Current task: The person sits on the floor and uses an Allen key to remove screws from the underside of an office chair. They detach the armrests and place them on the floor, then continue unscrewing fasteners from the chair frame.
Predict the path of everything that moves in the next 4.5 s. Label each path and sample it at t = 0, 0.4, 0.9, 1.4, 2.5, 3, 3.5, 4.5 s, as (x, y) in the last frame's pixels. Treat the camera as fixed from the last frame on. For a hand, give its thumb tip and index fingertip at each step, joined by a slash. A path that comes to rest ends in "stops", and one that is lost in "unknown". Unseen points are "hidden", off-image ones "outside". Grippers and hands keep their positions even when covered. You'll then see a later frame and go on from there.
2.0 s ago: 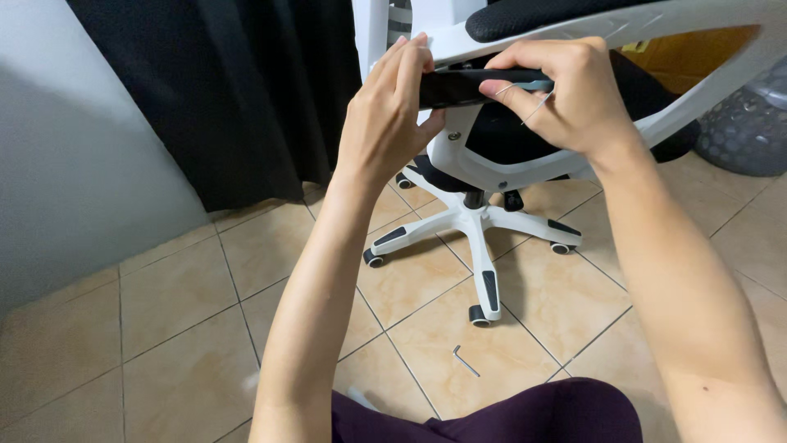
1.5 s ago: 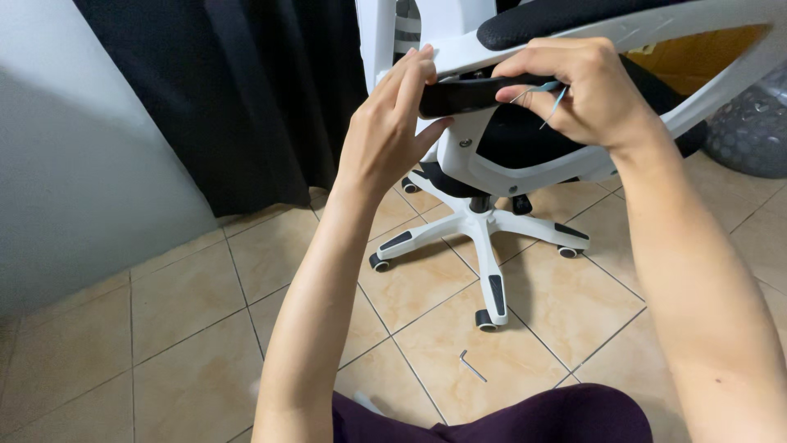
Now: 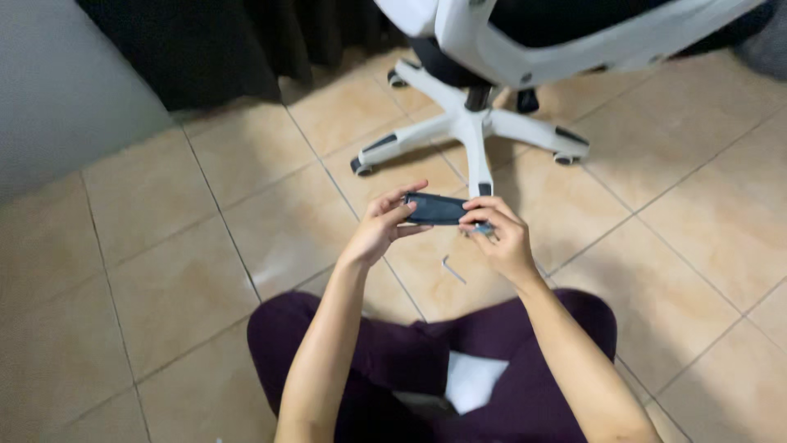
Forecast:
black plastic armrest cover: (438, 209) (433, 278) (238, 354) (232, 345) (251, 358) (251, 358) hidden hidden
silver Allen key: (453, 269) hidden hidden hidden (463, 272) (494, 213) outside outside
blue-handled tweezers: (483, 228) (479, 278) (446, 311) (456, 296) (461, 321) stops
left hand: (414, 199)/(426, 179) (410, 284)/(419, 265) (244, 358)/(240, 352) (256, 345)/(227, 335) (438, 323)/(439, 305) (456, 224)/(448, 205) outside outside
right hand: (463, 225)/(465, 217) (458, 279)/(461, 263) (443, 312)/(441, 294) (461, 284)/(453, 278) (462, 292)/(465, 285) (477, 218)/(472, 212) outside outside

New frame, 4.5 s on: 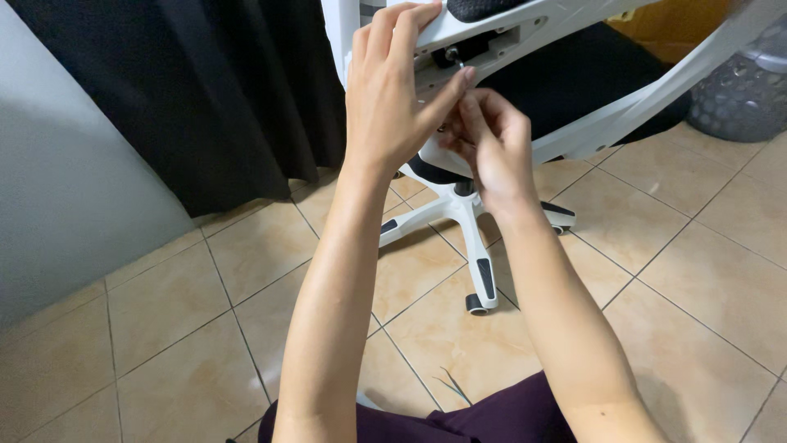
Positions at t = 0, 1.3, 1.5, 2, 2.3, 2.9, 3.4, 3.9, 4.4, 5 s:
silver Allen key: (462, 69) (458, 60) (468, 60) (491, 60) (493, 58) (499, 42) (483, 68) (470, 90) (535, 152) (469, 94)
metal hex screw: (451, 53) (450, 51) (449, 52) (458, 56) (459, 55) (457, 55) (453, 55) (450, 55) (438, 51) (431, 59)
left hand: (467, 73)/(432, 7) (467, 61)/(431, 8) (463, 57)/(432, 6) (476, 84)/(440, 14) (470, 83)/(442, 13) (467, 86)/(442, 15) (347, 45)/(406, 24) (413, 69)/(411, 22) (432, 88)/(394, 36) (432, 126)/(447, 130)
right hand: (465, 97)/(450, 113) (485, 108)/(483, 95) (497, 88)/(496, 85) (535, 58)/(532, 60) (549, 55)/(536, 51) (565, 17)/(553, 12) (403, 52)/(396, 34) (480, 121)/(474, 115) (513, 162)/(510, 153) (448, 82)/(459, 72)

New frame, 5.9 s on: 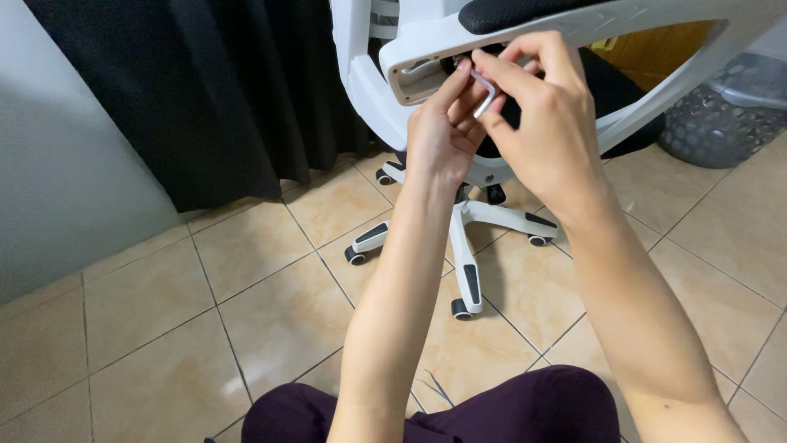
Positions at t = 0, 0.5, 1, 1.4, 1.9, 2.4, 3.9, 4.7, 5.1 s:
silver Allen key: (484, 86) (488, 86) (496, 94) (495, 87) (489, 84) (480, 92) (445, 197) (454, 148) (454, 150)
left hand: (459, 66)/(476, 72) (469, 70)/(488, 76) (482, 73)/(500, 69) (480, 74)/(498, 73) (469, 85)/(462, 76) (478, 101)/(470, 68) (440, 202)/(424, 179) (468, 154)/(433, 111) (467, 153)/(434, 114)
right hand: (492, 108)/(480, 62) (504, 109)/(507, 97) (507, 103)/(526, 81) (506, 106)/(495, 101) (504, 103)/(511, 96) (505, 105)/(498, 98) (458, 208)/(464, 203) (441, 182)/(449, 186) (434, 185)/(443, 185)

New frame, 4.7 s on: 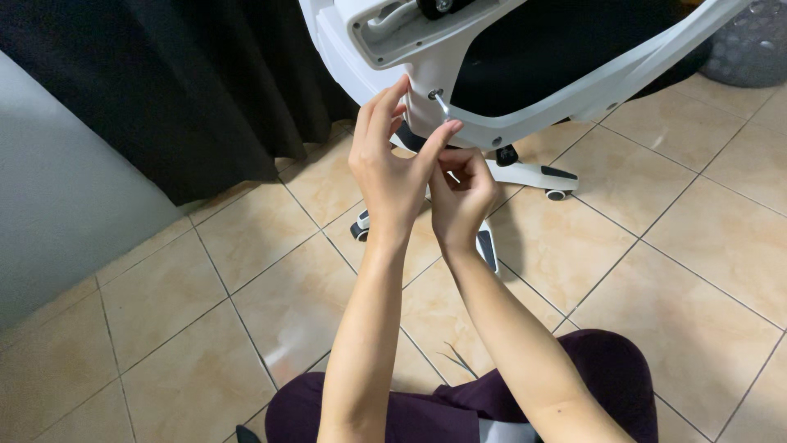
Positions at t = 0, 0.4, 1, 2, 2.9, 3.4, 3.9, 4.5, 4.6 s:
silver Allen key: (444, 108) (444, 110) (438, 104) (446, 78) (333, 255) (301, 306) (302, 307) (405, 259) (418, 240)
metal hex screw: (435, 95) (435, 95) (431, 94) (432, 92) hidden hidden hidden (444, 79) (444, 79)
left hand: (454, 124)/(405, 75) (453, 122)/(408, 78) (446, 115)/(399, 80) (403, 117)/(404, 94) (344, 238)/(341, 239) (293, 326)/(283, 319) (298, 320)/(301, 318) (400, 271)/(398, 268) (416, 254)/(413, 249)
right hand: (429, 156)/(439, 159) (421, 160)/(432, 158) (441, 135)/(446, 114) (448, 58)/(462, 26) (436, 258)/(442, 262) (460, 366)/(460, 362) (456, 368)/(455, 363) (407, 286)/(409, 275) (418, 267)/(420, 258)

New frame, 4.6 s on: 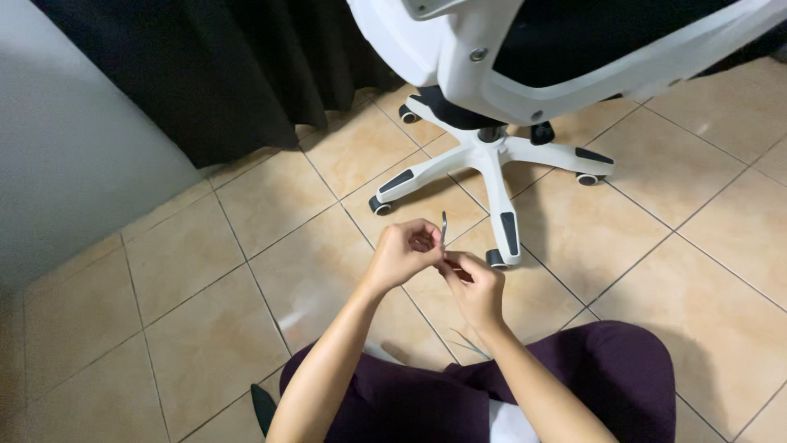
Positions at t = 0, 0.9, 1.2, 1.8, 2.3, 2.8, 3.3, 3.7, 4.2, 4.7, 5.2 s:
silver Allen key: (443, 234) (494, 103) (494, 103) (496, 101) (500, 97) (544, 60) (560, 59) (530, 73) (493, 90) (508, 76) (544, 7)
metal hex screw: (477, 55) (477, 55) (489, 61) (486, 60) (485, 60) (488, 63) (506, 70) (512, 62) (521, 51) (501, 64) hidden
left hand: (439, 250)/(437, 244) (533, 83)/outside (528, 77)/outside (518, 68)/outside (519, 81)/outside (524, 71)/(456, 21) (444, 95)/(457, 31) (425, 72)/(463, 28) (434, 109)/(464, 93) (492, 135)/(486, 116) (521, 63)/(510, 44)
right hand: (440, 263)/(443, 254) (498, 131)/(495, 125) (499, 130)/(497, 126) (501, 124)/(497, 119) (520, 120)/(522, 116) (585, 49)/(593, 32) (576, 33)/outside (495, 58)/(510, 14) (461, 137)/(459, 103) (534, 101)/(531, 77) (554, 9)/outside

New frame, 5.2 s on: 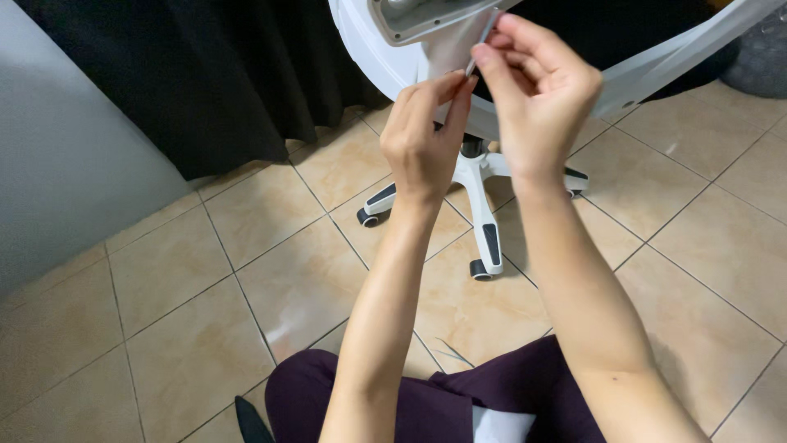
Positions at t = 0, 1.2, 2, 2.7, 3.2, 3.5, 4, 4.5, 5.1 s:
silver Allen key: (482, 43) (476, 97) (444, 113) (465, 88) (481, 69) (490, 103) (485, 312) (485, 335) (520, 244)
metal hex screw: hidden (437, 87) (443, 82) (435, 81) (445, 88) (448, 115) (413, 325) hidden hidden
left hand: (466, 85)/(454, 70) (488, 103)/(484, 90) (392, 129)/(391, 119) (453, 99)/(427, 80) (445, 102)/(433, 86) (459, 126)/(441, 110) (411, 319)/(407, 316) (406, 337)/(402, 328) (480, 204)/(490, 212)
right hand: (485, 45)/(497, 21) (509, 99)/(510, 81) (421, 147)/(422, 141) (485, 89)/(489, 73) (490, 55)/(481, 61) (496, 90)/(485, 97) (489, 300)/(482, 302) (486, 325)/(482, 327) (519, 252)/(521, 250)

